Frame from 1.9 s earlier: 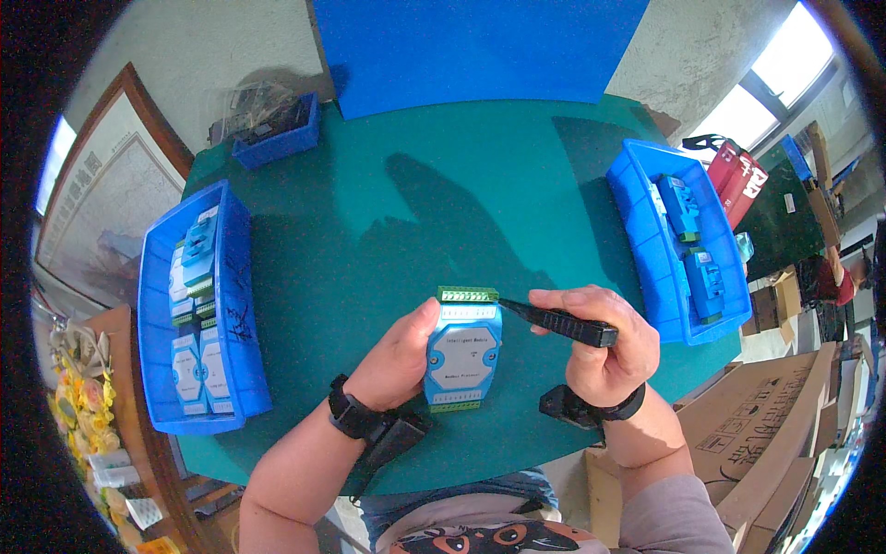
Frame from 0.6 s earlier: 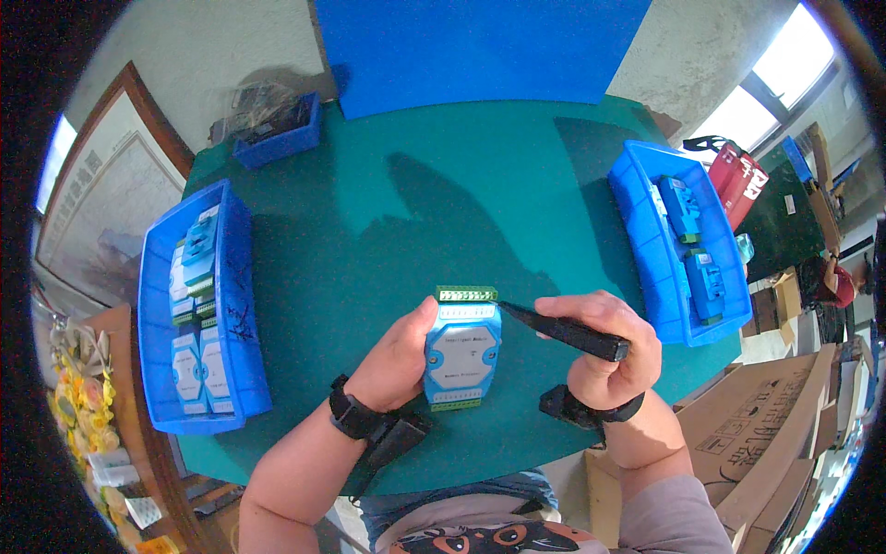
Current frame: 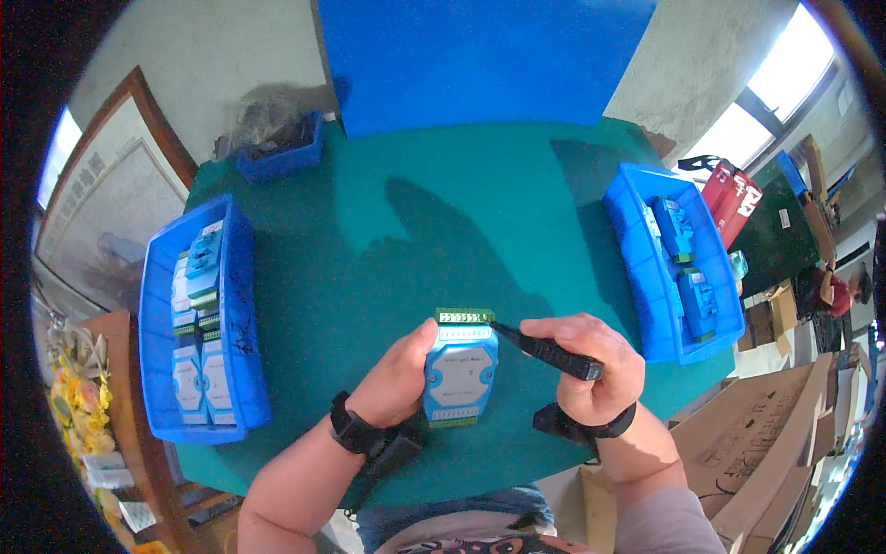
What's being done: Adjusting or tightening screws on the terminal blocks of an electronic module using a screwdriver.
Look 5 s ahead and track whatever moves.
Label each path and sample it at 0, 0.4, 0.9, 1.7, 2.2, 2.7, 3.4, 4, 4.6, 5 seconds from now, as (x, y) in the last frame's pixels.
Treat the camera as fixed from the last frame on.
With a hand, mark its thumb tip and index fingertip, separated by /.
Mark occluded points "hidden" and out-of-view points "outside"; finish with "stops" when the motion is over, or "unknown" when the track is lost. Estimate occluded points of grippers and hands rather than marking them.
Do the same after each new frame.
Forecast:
right hand: (538, 382)/(549, 337) (538, 376)/(545, 335) (541, 374)/(545, 337) (555, 373)/(556, 337) (533, 389)/(540, 343) (542, 370)/(554, 333) (571, 364)/(562, 321) (538, 369)/(546, 335) (536, 377)/(546, 334) (551, 381)/(565, 349)

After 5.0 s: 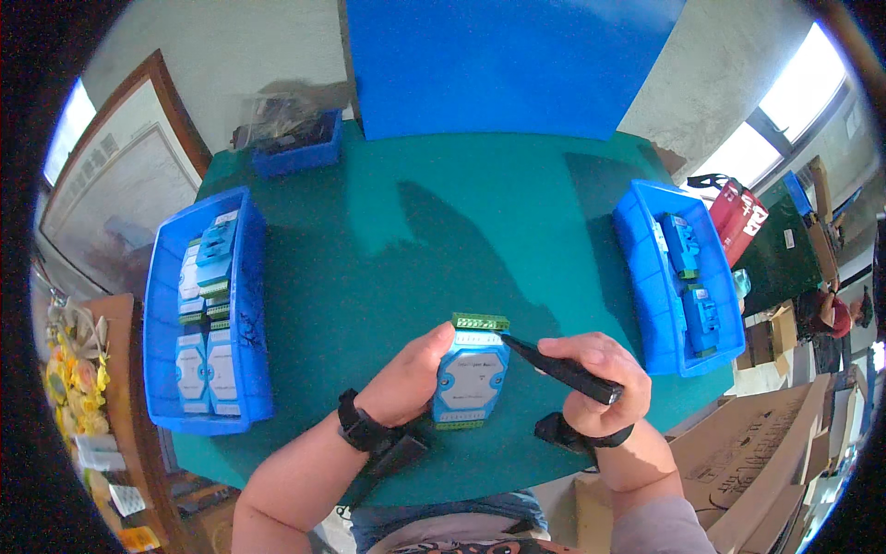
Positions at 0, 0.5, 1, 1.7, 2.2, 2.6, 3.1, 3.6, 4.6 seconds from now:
right hand: (558, 386)/(574, 355) (549, 398)/(560, 353) (540, 401)/(556, 353) (553, 384)/(556, 349) (557, 372)/(563, 344) (579, 391)/(568, 337) (559, 394)/(568, 354) (546, 402)/(552, 354) (557, 384)/(549, 351)

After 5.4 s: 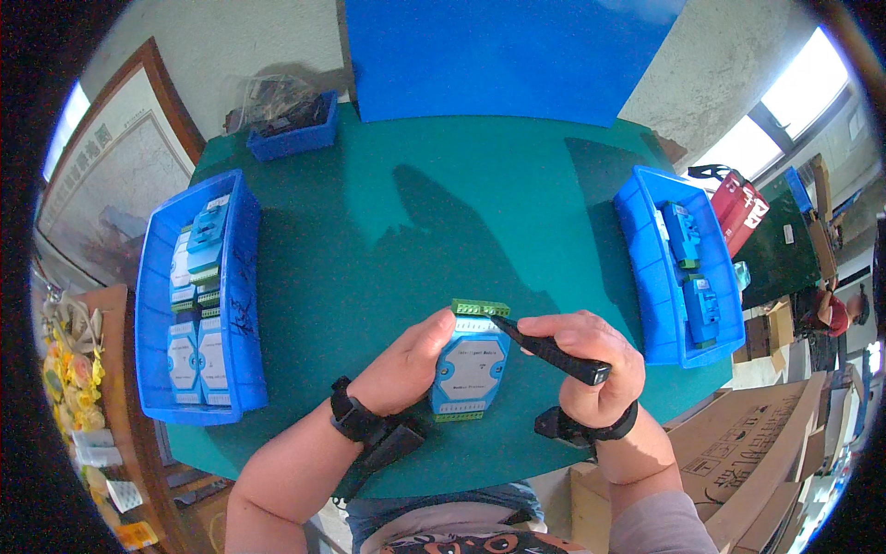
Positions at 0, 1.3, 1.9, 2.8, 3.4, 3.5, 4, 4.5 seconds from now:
black screwdriver: (551, 350) (559, 350) (581, 334) (556, 338) (549, 359) (545, 364) (551, 352) (552, 351)
left hand: (447, 310)/(484, 322) (448, 312)/(486, 326) (436, 295)/(487, 317) (440, 303)/(485, 319) (450, 310)/(486, 305) stops
right hand: (563, 380)/(552, 342) (559, 379)/(562, 336) (618, 368)/(615, 320) (571, 371)/(580, 327) (540, 382)/(557, 347) (530, 390)/(548, 351) (556, 376)/(562, 339) (554, 370)/(563, 337)

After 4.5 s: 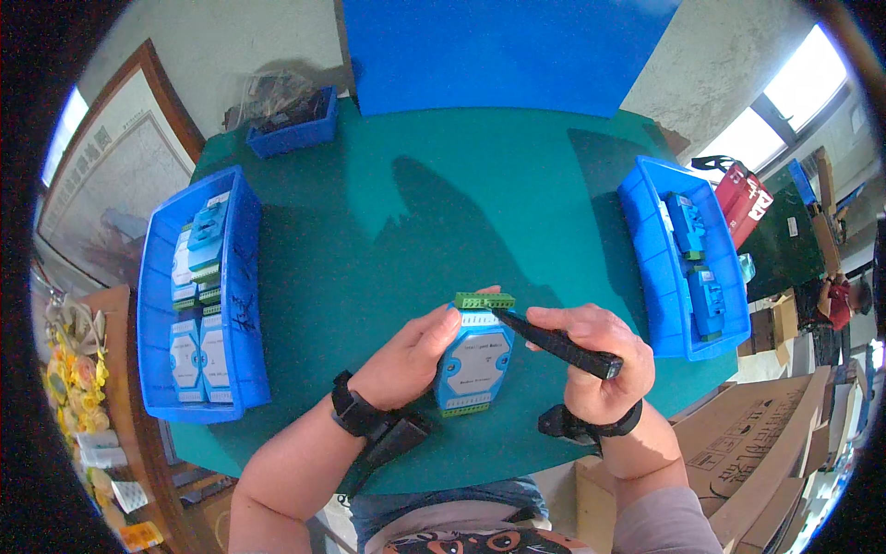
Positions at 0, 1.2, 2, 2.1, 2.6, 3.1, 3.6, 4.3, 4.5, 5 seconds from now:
black screwdriver: (556, 343) (609, 339) (591, 342) (591, 342) (532, 362) (511, 365) (503, 374) (504, 372) (506, 372) (497, 385)
right hand: (559, 363)/(568, 329) (672, 381)/(677, 319) (645, 377)/(652, 322) (641, 377)/(650, 323) (548, 390)/(564, 352) (514, 397)/(521, 357) (492, 400)/(513, 367) (493, 397)/(517, 365) (492, 395)/(517, 363) (498, 407)/(495, 387)

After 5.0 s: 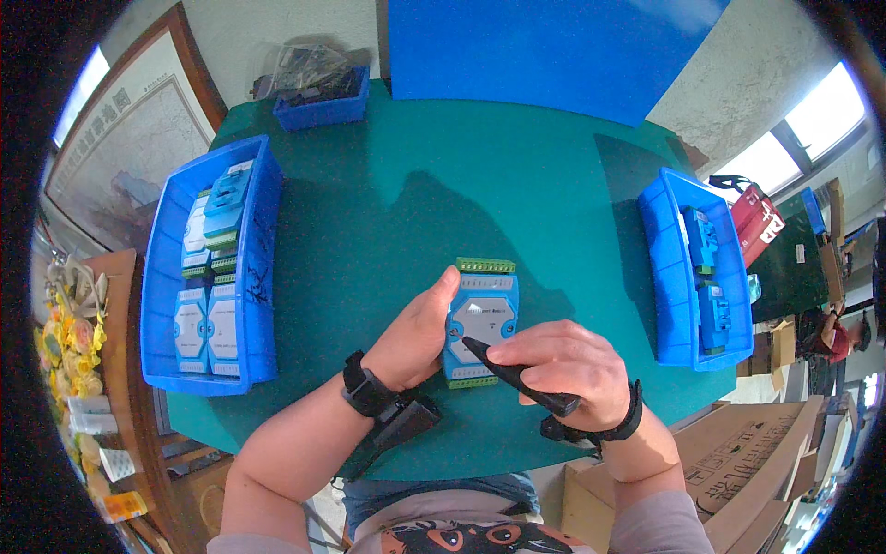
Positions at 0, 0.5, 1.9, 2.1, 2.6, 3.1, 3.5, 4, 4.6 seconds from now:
blue and white electronic module: (482, 325) (481, 325) (487, 337) (482, 330) (480, 323) (482, 324) (482, 324) (485, 324) (464, 312)
black screwdriver: (519, 375) (517, 380) (508, 402) (511, 389) (531, 380) (524, 373) (522, 374) (530, 367) (603, 321)
left hand: (445, 260)/(501, 285) (445, 262)/(503, 285) (469, 275)/(508, 301) (453, 261)/(507, 291) (443, 258)/(502, 284) (446, 260)/(503, 285) (447, 261)/(505, 286) (448, 262)/(504, 286) (422, 244)/(487, 265)
right hand: (517, 398)/(519, 376) (518, 401)/(521, 383) (519, 421)/(519, 417) (515, 414)/(522, 404) (519, 405)/(540, 377) (514, 395)/(541, 369) (513, 394)/(531, 368) (515, 391)/(534, 364) (618, 343)/(646, 307)

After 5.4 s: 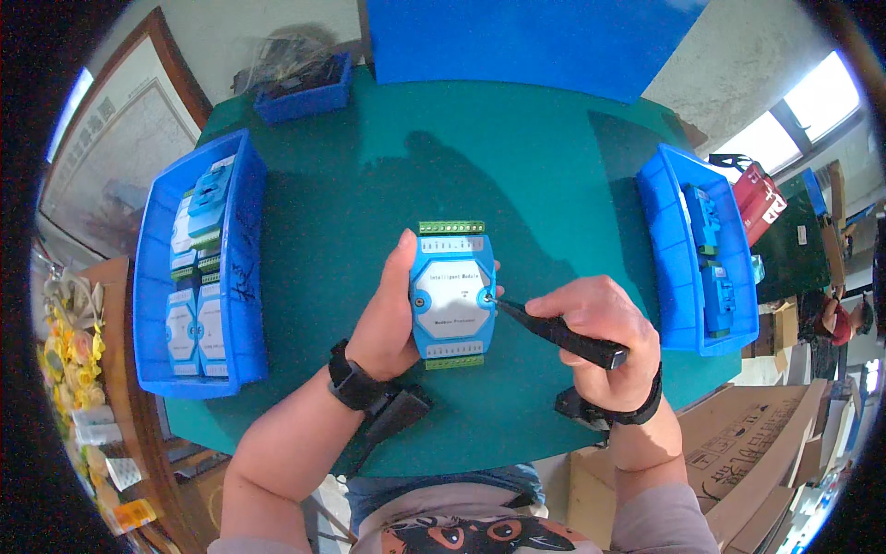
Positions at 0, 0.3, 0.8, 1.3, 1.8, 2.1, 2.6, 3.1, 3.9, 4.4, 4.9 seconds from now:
black screwdriver: (558, 334) (558, 337) (556, 346) (553, 335) (558, 328) (554, 354) (567, 322) (556, 323) (558, 322) (561, 314) (561, 313)
right hand: (542, 349)/(561, 320) (537, 356)/(559, 324) (533, 361)/(547, 330) (529, 344)/(548, 317) (538, 351)/(558, 312) (543, 378)/(563, 337) (566, 352)/(587, 308) (537, 348)/(560, 302) (539, 340)/(552, 306) (548, 324)/(560, 298) (550, 321)/(562, 299)

